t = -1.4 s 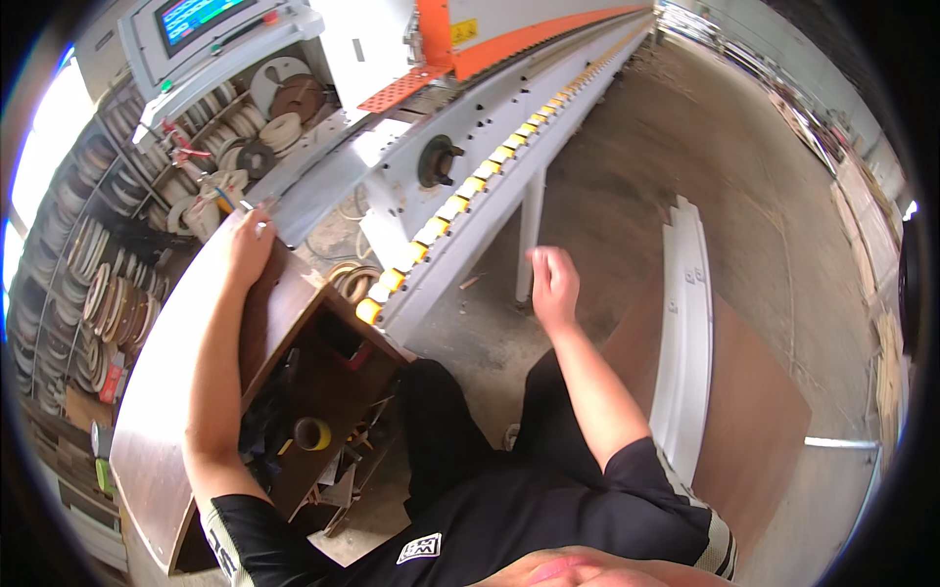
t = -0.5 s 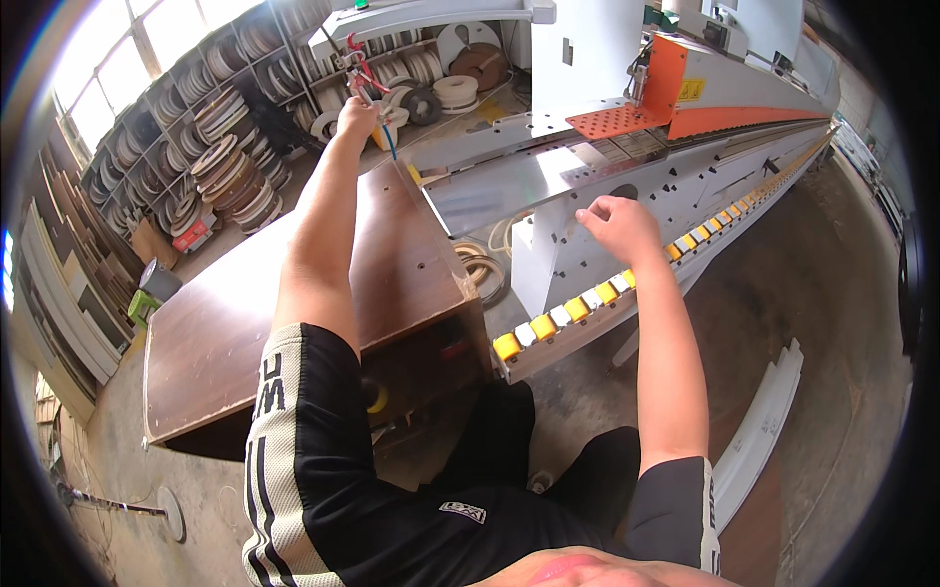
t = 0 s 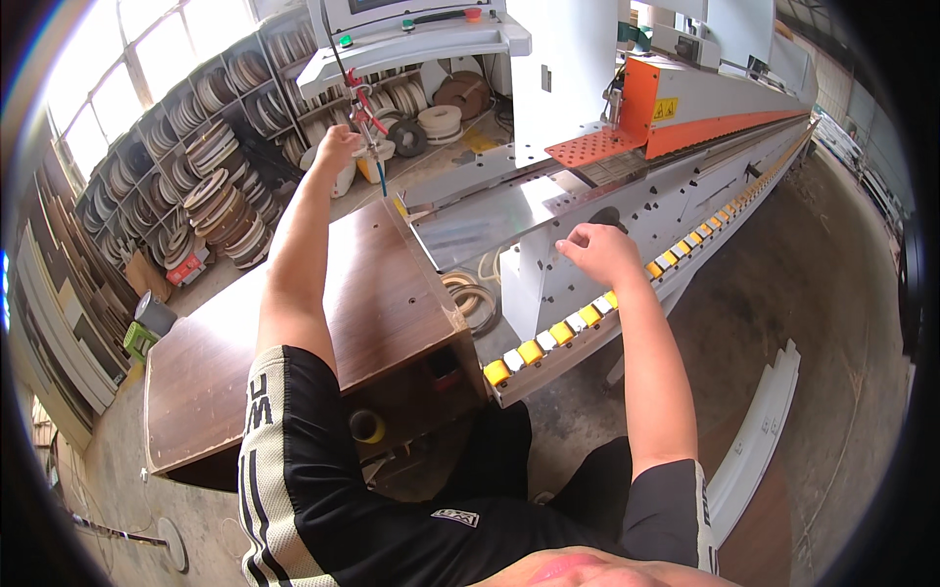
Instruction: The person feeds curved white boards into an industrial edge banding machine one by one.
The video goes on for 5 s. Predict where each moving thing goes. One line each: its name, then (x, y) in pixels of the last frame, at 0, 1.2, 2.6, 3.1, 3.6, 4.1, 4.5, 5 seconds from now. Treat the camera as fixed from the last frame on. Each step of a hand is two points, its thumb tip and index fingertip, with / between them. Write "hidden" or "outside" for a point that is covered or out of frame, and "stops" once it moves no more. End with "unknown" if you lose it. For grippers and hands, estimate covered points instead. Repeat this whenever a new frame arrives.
metal air blow gun with blue hose: (360, 120) (337, 42) (348, 44) (345, 55) (359, 92) (357, 109) (378, 131) (378, 131)
long narrow white board: hidden hidden hidden hidden hidden hidden (728, 543) outside
left hand: (359, 132)/(357, 131) (337, 56)/(332, 56) (345, 57)/(340, 61) (367, 65)/(353, 80) (374, 93)/(369, 103) (369, 119)/(360, 121) (418, 284)/(442, 245) (512, 377)/(545, 349)
right hand: (560, 245)/(573, 249) (565, 240)/(577, 245) (566, 241)/(578, 249) (564, 239)/(576, 245) (567, 241)/(579, 246) (566, 225)/(576, 232) (668, 394)/(672, 396) outside

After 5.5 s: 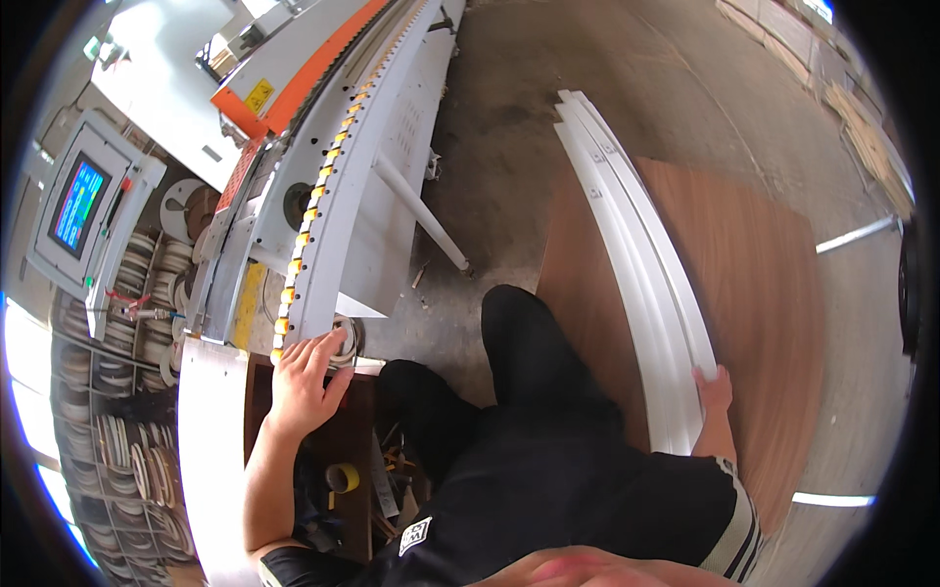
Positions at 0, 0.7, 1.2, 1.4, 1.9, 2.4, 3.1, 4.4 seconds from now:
long narrow white board: (699, 338) (775, 136) (554, 161) (159, 324) (198, 449) (174, 423) (177, 416) (176, 397)
right hand: (697, 368)/(717, 367) (789, 168)/(807, 144) unknown

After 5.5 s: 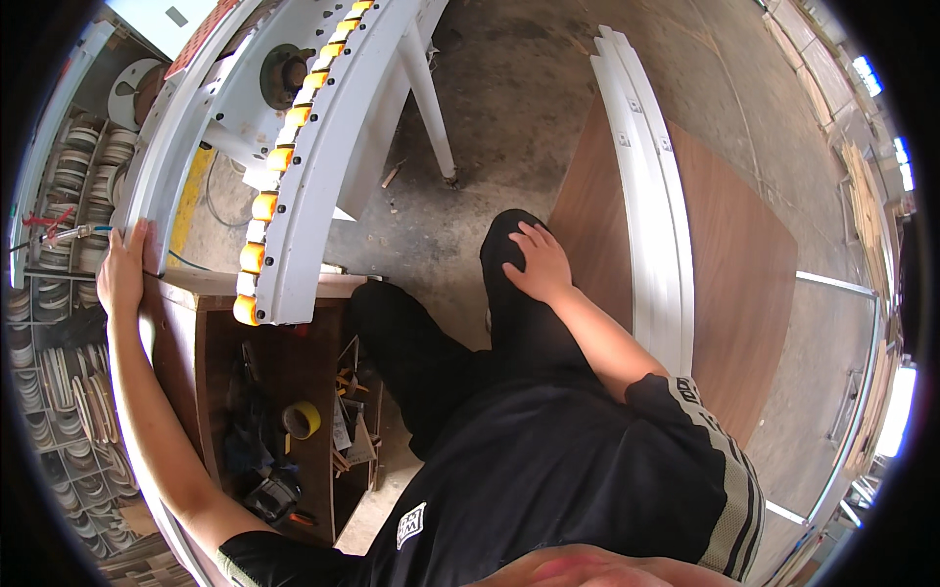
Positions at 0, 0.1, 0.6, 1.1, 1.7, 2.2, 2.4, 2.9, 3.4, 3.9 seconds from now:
long narrow white board: (138, 227) (137, 215) (141, 185) (152, 157) (158, 164) (163, 156) (170, 133) (185, 93) (202, 62) (218, 34)
right hand: (510, 265)/(515, 237) (497, 262)/(503, 229) (483, 232)/(492, 221) (485, 229)/(494, 221) (489, 227)/(498, 221) (492, 224)/(500, 219) (492, 225)/(500, 218) (492, 225)/(499, 218) (493, 224)/(498, 218) (570, 230)/(578, 215)

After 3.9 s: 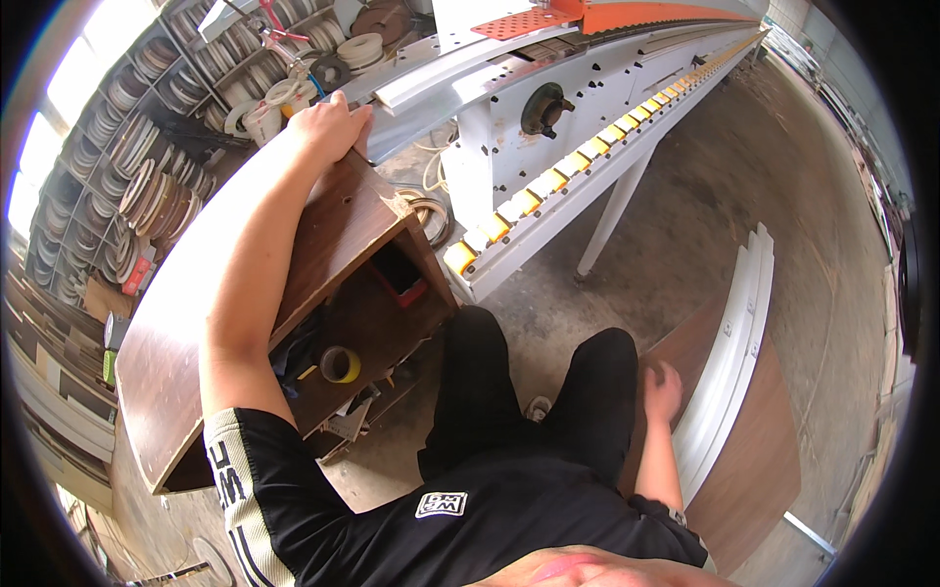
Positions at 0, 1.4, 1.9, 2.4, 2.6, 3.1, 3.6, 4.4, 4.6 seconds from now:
long narrow white board: (730, 411) (815, 485) (879, 432) hidden (745, 216) (469, 245) (373, 201) (286, 177) (290, 184)
left hand: (373, 108)/(342, 106) (363, 106)/(341, 97) (362, 112)/(342, 99) (668, 283)/(730, 313) unknown
right hand: (652, 376)/(664, 369) (786, 503)/(801, 500) unknown

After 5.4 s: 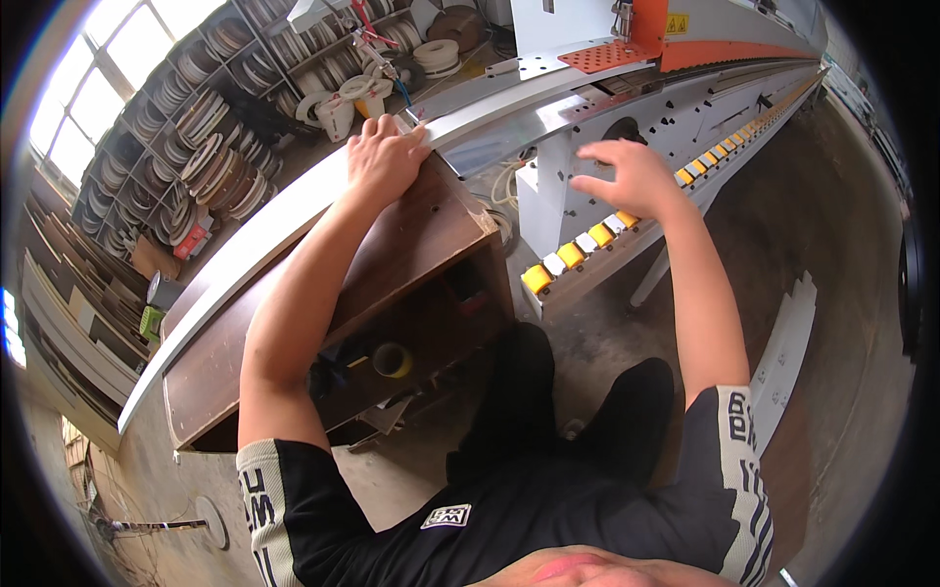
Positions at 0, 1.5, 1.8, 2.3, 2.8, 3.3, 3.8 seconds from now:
long narrow white board: (326, 181) (404, 139) (441, 121) (479, 96) (509, 89) (540, 83) (560, 79)
left hand: (423, 151)/(423, 131) (482, 126)/(439, 106) stops
right hand: (577, 180)/(585, 157) (591, 177)/(605, 179) (591, 176)/(604, 178) (592, 177)/(605, 177) stops

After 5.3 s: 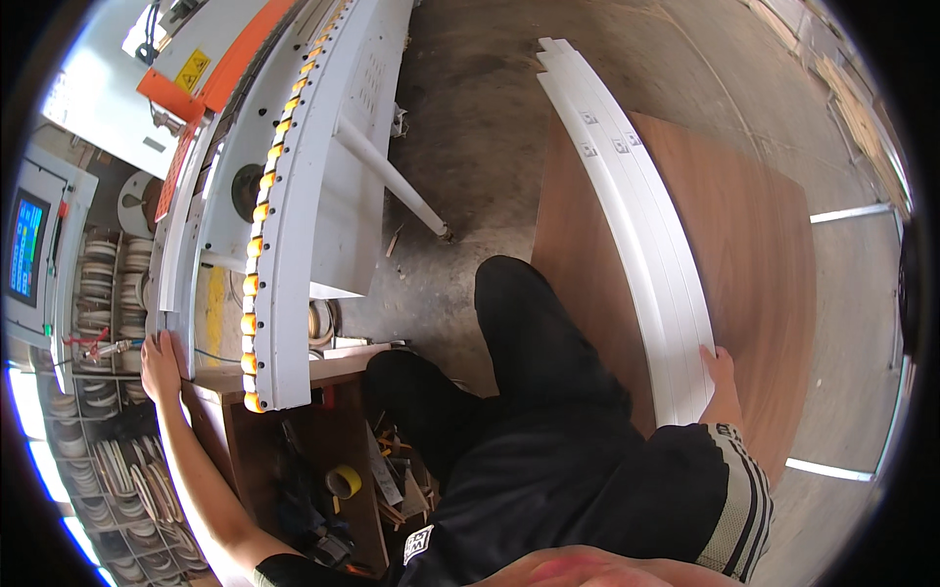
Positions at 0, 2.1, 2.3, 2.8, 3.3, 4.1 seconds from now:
long narrow white board: (693, 316) hidden hidden (247, 400) (204, 438) (182, 439)

